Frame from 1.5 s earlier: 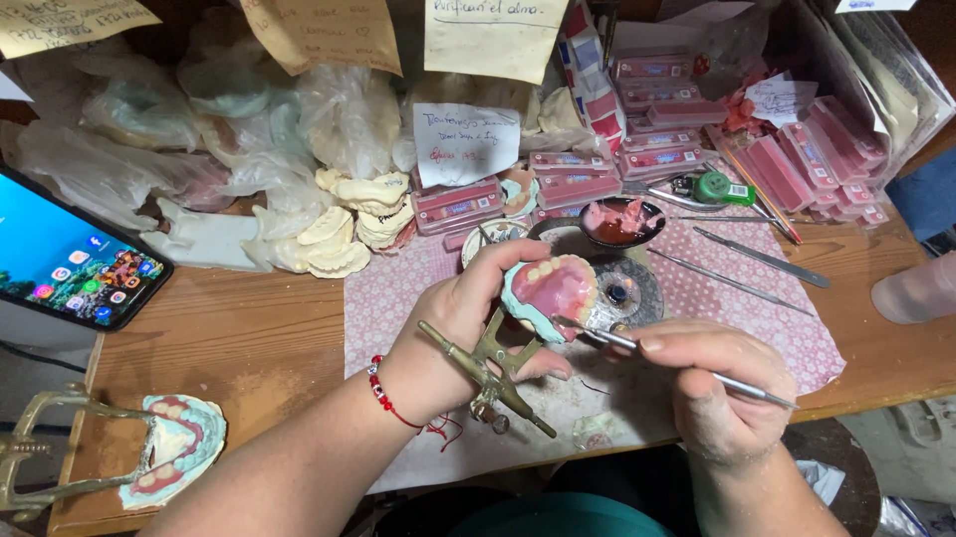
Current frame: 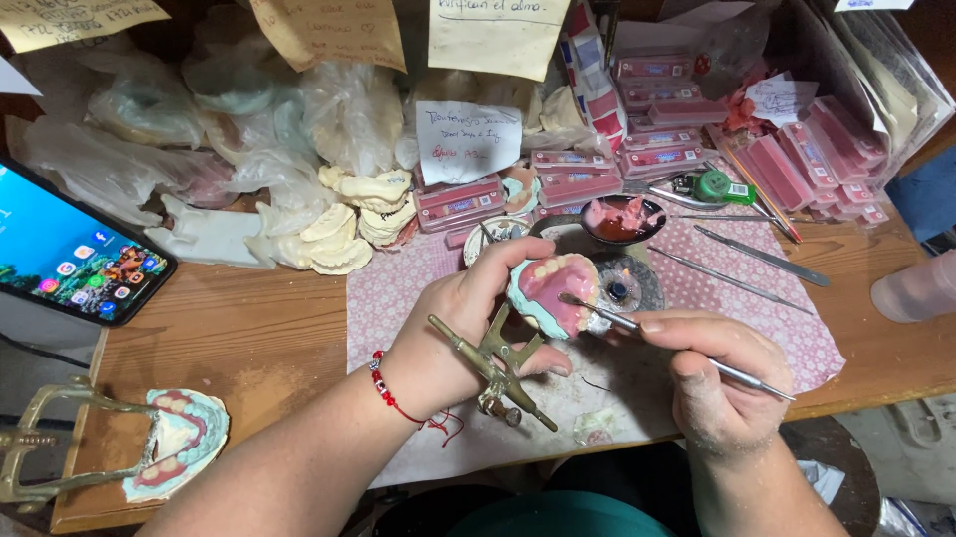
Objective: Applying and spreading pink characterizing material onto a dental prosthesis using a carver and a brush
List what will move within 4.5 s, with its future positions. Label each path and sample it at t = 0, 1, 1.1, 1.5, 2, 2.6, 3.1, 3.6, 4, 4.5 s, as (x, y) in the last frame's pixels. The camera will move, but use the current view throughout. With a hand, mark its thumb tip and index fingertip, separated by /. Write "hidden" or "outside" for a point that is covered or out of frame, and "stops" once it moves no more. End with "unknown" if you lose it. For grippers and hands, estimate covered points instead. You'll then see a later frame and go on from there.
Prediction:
pink denture on brass articulator half: (538, 309) (537, 308) (537, 307) (532, 300) (527, 296) (520, 293) stops
metal wax carver: (677, 346) (687, 344) (686, 344) (688, 363) (758, 278) (752, 318) (678, 382) (678, 358) (666, 345) (665, 338)
left hand: (564, 369)/(543, 255) (563, 369)/(540, 253) (564, 371)/(540, 252) (566, 365)/(535, 247) (558, 358)/(521, 236) (557, 359)/(513, 234) stops
right hand: (684, 362)/(650, 334) (701, 363)/(661, 332) (694, 362)/(656, 330) (710, 386)/(666, 354) (760, 258)/(726, 254) (774, 316)/(726, 300) (695, 407)/(662, 371) (716, 369)/(669, 351) (707, 349)/(658, 338) (707, 337)/(668, 330)

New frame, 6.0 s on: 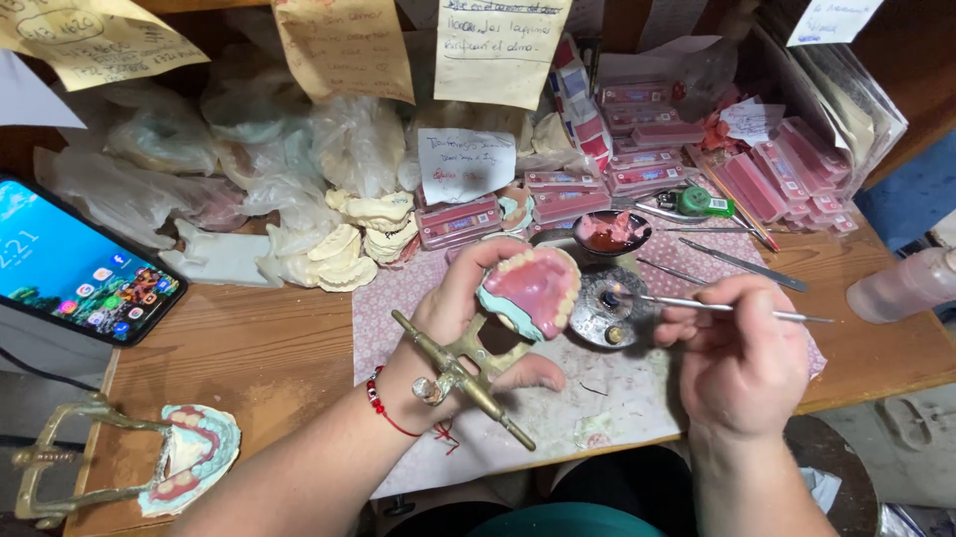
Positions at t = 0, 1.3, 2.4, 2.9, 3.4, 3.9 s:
pink denture on brass articulator half: (517, 306) (524, 305) (529, 324) (532, 332) stops
metal wax carver: (723, 309) (720, 345) (654, 340) (649, 341) (649, 359) (651, 354)
left hand: (557, 385)/(514, 254) (569, 378)/(520, 258) (562, 410)/(530, 266) (558, 423)/(534, 271) (561, 422)/(538, 272) (561, 422)/(541, 275)
right hand: (753, 288)/(711, 299) (745, 334)/(701, 339) (693, 321)/(659, 332) (686, 317)/(658, 333) (692, 339)/(657, 352) (687, 337)/(658, 346)

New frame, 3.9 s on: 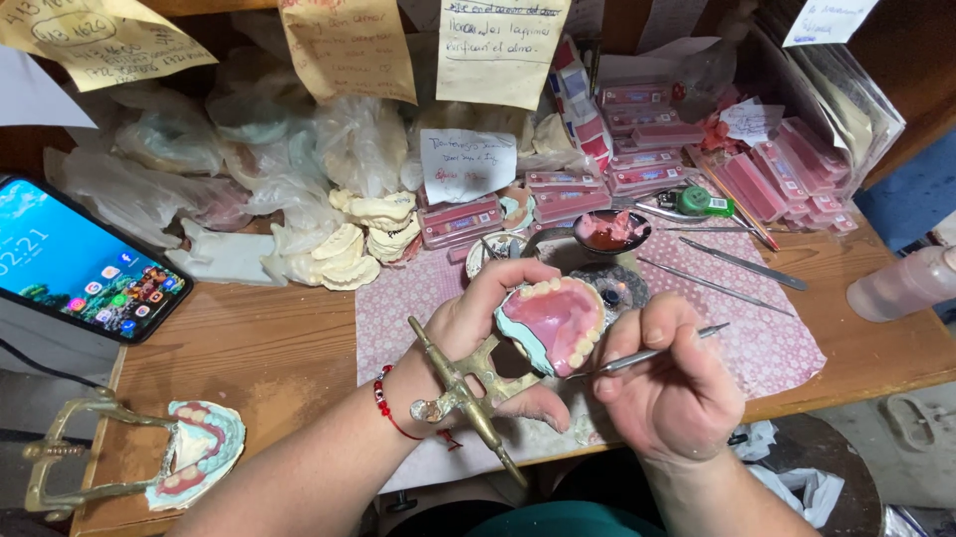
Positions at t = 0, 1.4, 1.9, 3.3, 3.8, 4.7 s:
pink denture on brass articulator half: (535, 334) (546, 335) (545, 334) (546, 320) (554, 332) (553, 333)
metal wax carver: (650, 354) (715, 300) (717, 301) (714, 262) (737, 287) (681, 355)
left hand: (560, 420)/(540, 275) (566, 381)/(556, 276) (569, 382)/(554, 277) (566, 377)/(559, 271) (565, 383)/(567, 275) (562, 379)/(567, 276)
right hand: (685, 336)/(656, 345) (720, 286)/(691, 291) (722, 286)/(694, 293) (722, 250)/(691, 249) (766, 277)/(728, 276) (701, 363)/(665, 353)

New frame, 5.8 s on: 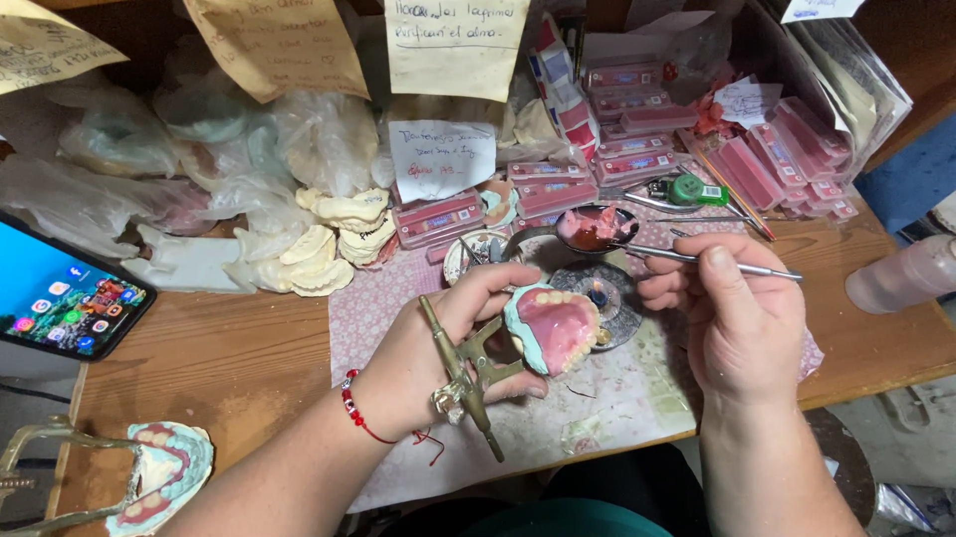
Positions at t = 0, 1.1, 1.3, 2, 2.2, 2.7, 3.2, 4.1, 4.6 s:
pink denture on brass articulator half: (533, 336) (534, 336) (536, 336) (536, 336) (533, 331) (534, 327) (548, 363) stops
metal wax carver: (702, 261) (685, 334) (694, 332) (710, 333) (731, 271) (707, 259) (680, 332) (694, 346) (707, 346)
left hand: (545, 394)/(537, 280) (542, 399)/(539, 290) (541, 400)/(537, 290) (542, 399)/(538, 288) (543, 392)/(536, 286) (531, 387)/(532, 293) (531, 410)/(549, 333) (529, 422)/(550, 343) (532, 418)/(549, 336)
right hand: (710, 250)/(684, 248) (708, 338)/(676, 330) (713, 336)/(682, 328) (735, 331)/(702, 329) (741, 257)/(711, 256) (723, 247)/(694, 246) (715, 332)/(679, 328) (717, 350)/(682, 344) (737, 345)/(701, 339)

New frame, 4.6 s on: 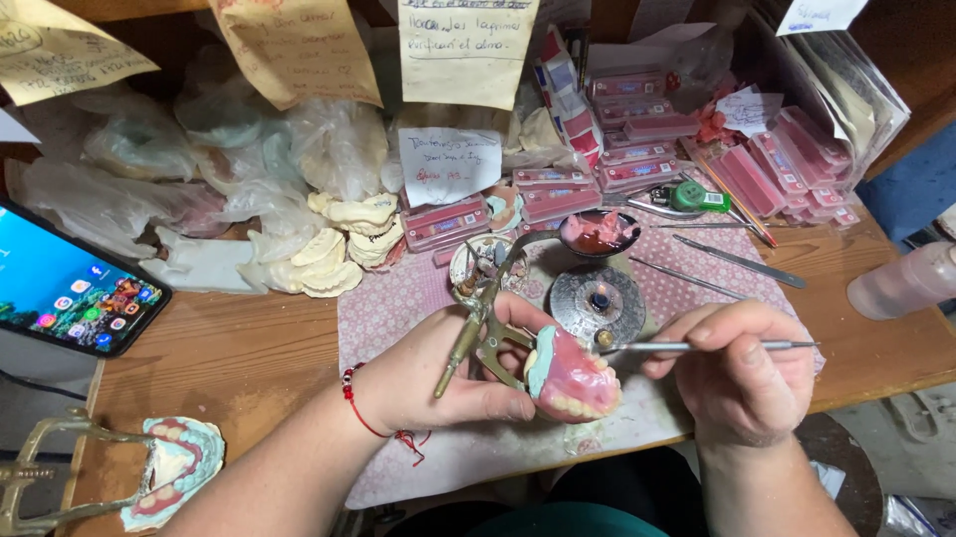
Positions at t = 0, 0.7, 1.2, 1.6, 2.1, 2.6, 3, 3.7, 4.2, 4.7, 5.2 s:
pink denture on brass articulator half: (551, 367) (522, 359) (516, 368) (515, 360) (516, 373) (516, 377) (515, 394) (509, 393) stops
metal wax carver: (705, 348) (701, 296) (706, 297) (706, 297) (705, 296) (703, 297) (673, 369) (661, 376) (642, 365) (632, 373) (629, 370)
left hand: (534, 415)/(551, 337) (496, 319)/(530, 311) (501, 315)/(515, 355) (502, 312)/(519, 343) (504, 317)/(526, 350) (506, 319)/(538, 322) (514, 322)/(518, 389) (513, 319)/(512, 387) (510, 323)/(512, 393) (509, 323)/(519, 382) (502, 319)/(522, 361)
right hand: (734, 346)/(699, 341) (714, 276)/(689, 291) (723, 276)/(696, 289) (725, 274)/(698, 289) (722, 275)/(695, 288) (720, 273)/(692, 289) (711, 353)/(676, 356) (690, 363)/(661, 369) (677, 352)/(647, 356) (668, 346)/(640, 362) (670, 343)/(637, 357)

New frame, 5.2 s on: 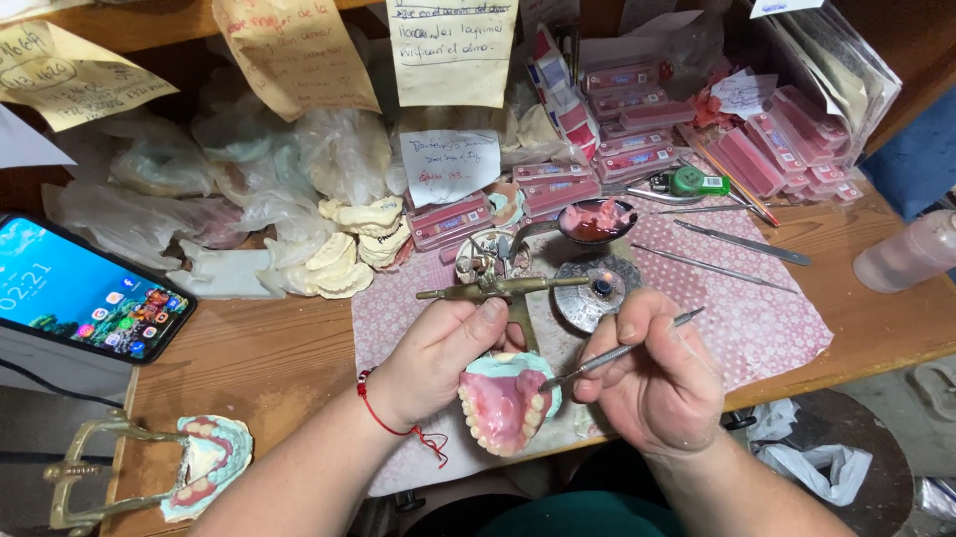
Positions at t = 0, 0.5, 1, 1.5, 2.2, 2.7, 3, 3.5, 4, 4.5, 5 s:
pink denture on brass articulator half: (508, 380) (503, 376) (504, 377) (506, 382) (516, 367) (514, 366) (514, 366) (513, 364) (512, 363) (511, 362) (500, 346)
metal wax carver: (623, 349) (631, 358) (631, 358) (625, 358) (703, 244) (628, 334) (629, 334) (648, 362) (656, 369) (639, 346) (629, 355)
left hand: (501, 308)/(523, 348) (494, 300)/(520, 340) (495, 305)/(519, 345) (496, 307)/(521, 346) (504, 304)/(525, 333) (498, 303)/(525, 337) (497, 303)/(523, 337) (496, 299)/(522, 330) (493, 297)/(520, 328) (490, 297)/(517, 327) (466, 283)/(499, 310)
right hand: (660, 322)/(631, 337) (666, 338)/(641, 349) (669, 340)/(639, 349) (662, 339)/(631, 350) (710, 227)/(684, 231) (667, 316)/(636, 323) (668, 314)/(635, 323) (680, 362)/(644, 356) (700, 377)/(659, 366) (676, 342)/(641, 341) (674, 347)/(632, 351)

